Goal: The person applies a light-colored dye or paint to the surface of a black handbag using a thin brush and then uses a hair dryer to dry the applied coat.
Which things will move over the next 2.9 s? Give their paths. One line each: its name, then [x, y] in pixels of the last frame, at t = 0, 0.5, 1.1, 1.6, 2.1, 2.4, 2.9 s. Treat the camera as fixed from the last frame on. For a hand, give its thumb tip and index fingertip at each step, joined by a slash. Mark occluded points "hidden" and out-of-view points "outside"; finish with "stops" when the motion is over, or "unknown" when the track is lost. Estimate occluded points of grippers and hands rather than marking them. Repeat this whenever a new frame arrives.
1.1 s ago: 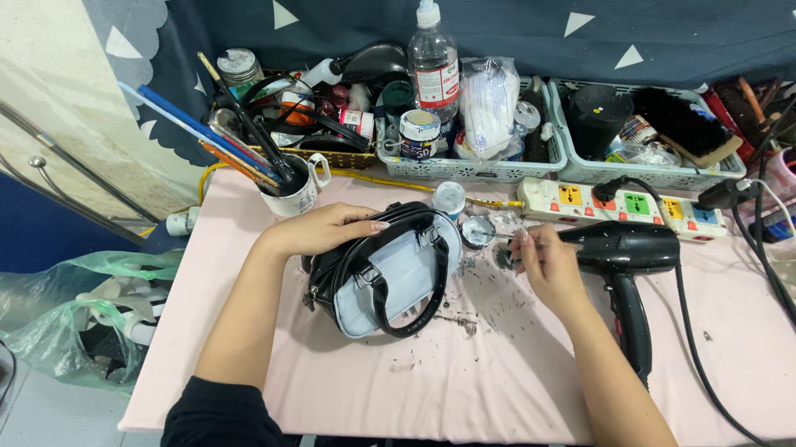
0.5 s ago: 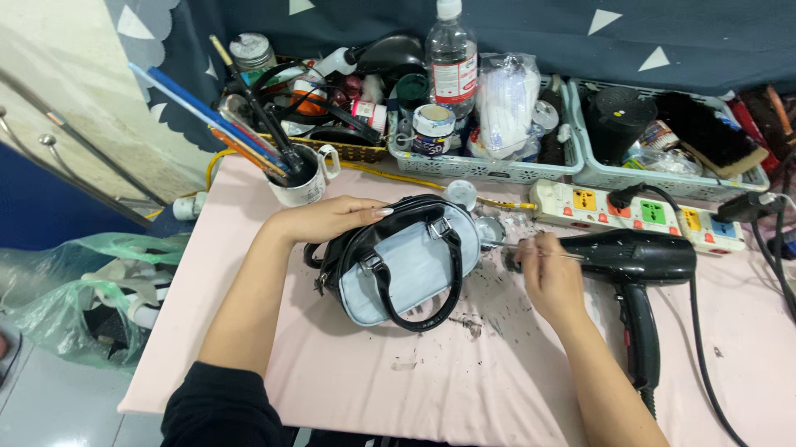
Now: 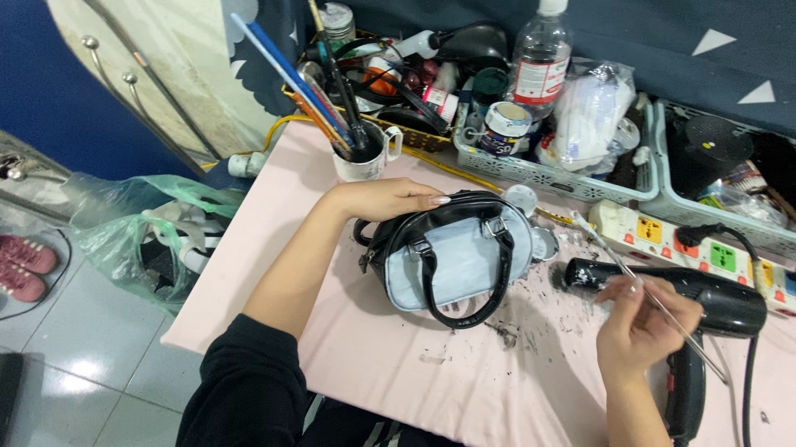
thin paintbrush: [650, 297] [478, 340] [458, 331] [459, 321] [469, 324] stops
right hand: [634, 284]/[652, 292] [472, 326]/[478, 324] [438, 310]/[441, 306] [440, 305]/[447, 302] [448, 300]/[456, 299] stops

